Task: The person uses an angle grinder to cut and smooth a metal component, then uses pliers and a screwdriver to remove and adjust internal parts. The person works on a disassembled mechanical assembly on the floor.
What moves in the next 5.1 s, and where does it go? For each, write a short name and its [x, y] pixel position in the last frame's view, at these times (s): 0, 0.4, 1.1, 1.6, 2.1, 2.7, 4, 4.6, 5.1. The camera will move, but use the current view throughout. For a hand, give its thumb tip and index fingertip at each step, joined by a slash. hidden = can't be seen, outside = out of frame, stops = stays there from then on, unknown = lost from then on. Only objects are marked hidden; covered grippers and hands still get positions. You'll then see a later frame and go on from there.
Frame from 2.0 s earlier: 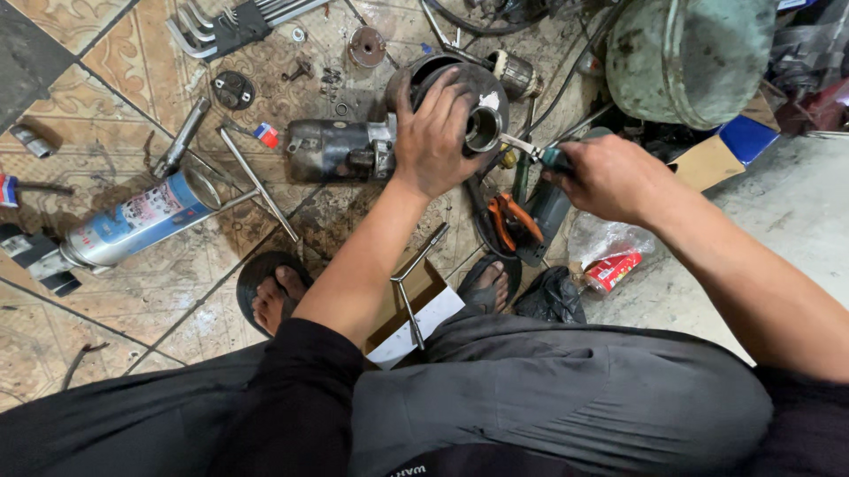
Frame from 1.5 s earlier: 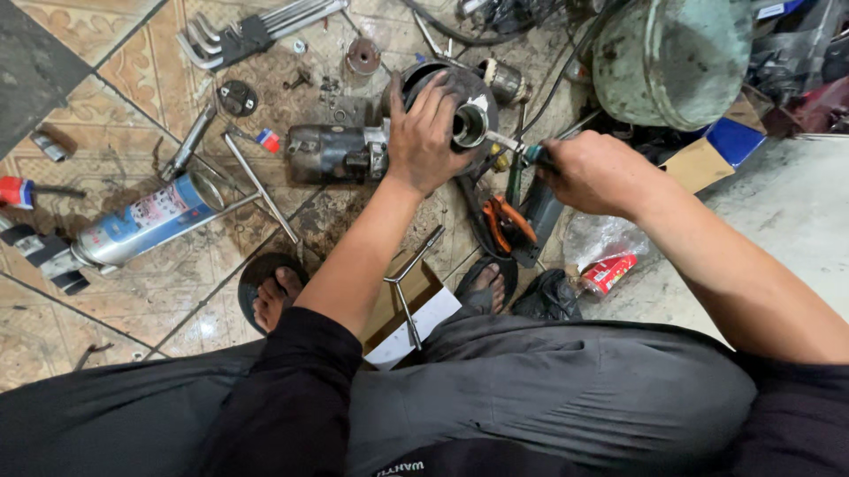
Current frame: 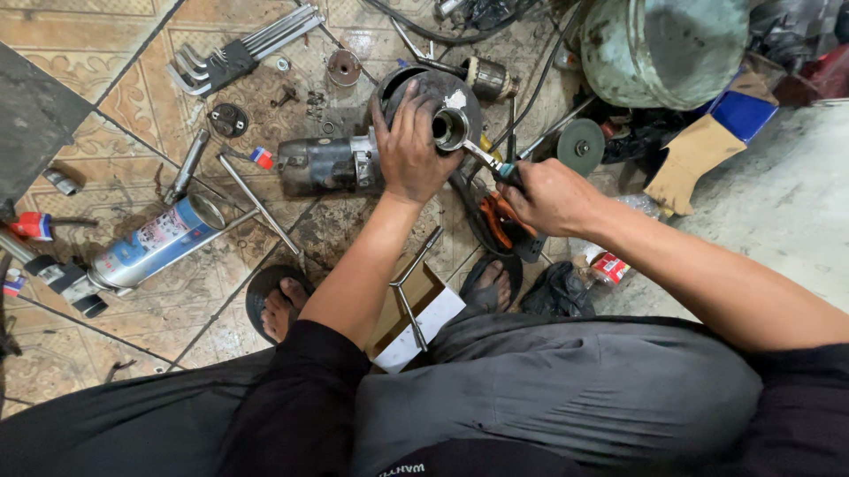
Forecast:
left hand: [468, 144]/[435, 99] [461, 143]/[432, 88] [462, 134]/[440, 97] [461, 129]/[437, 92] [464, 135]/[444, 101] [455, 125]/[435, 99] [458, 131]/[435, 97] stops
right hand: [504, 190]/[516, 190] [513, 184]/[528, 178] [523, 190]/[536, 188] [531, 183]/[526, 168] [512, 178]/[509, 165] [508, 191]/[522, 187] [513, 184]/[517, 180] [500, 190]/[521, 194] [507, 189]/[516, 187]

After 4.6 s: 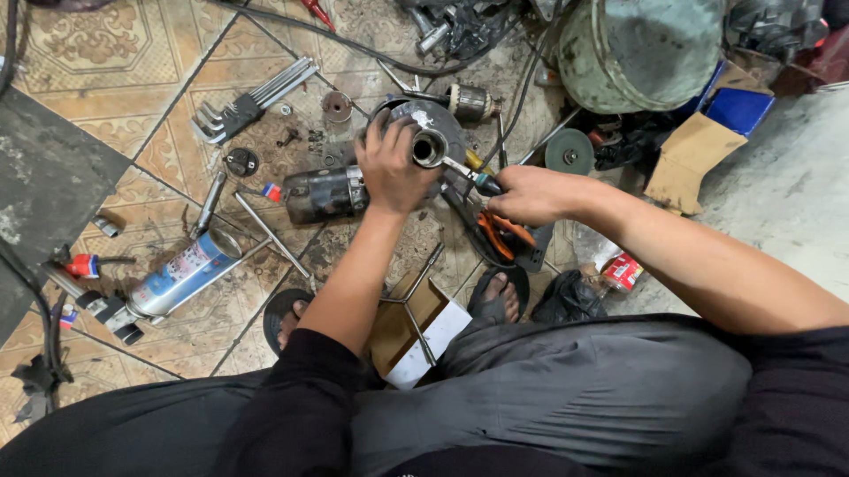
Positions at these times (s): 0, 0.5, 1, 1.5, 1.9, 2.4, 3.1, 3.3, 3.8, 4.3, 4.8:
right hand: [491, 204]/[514, 206] [497, 202]/[508, 200] [492, 204]/[515, 203] [494, 200]/[499, 196] [485, 205]/[506, 213] [492, 210]/[498, 212] [490, 206]/[513, 209] [492, 206]/[512, 206] [491, 206]/[511, 214] [482, 210]/[500, 214] [488, 206]/[505, 209]

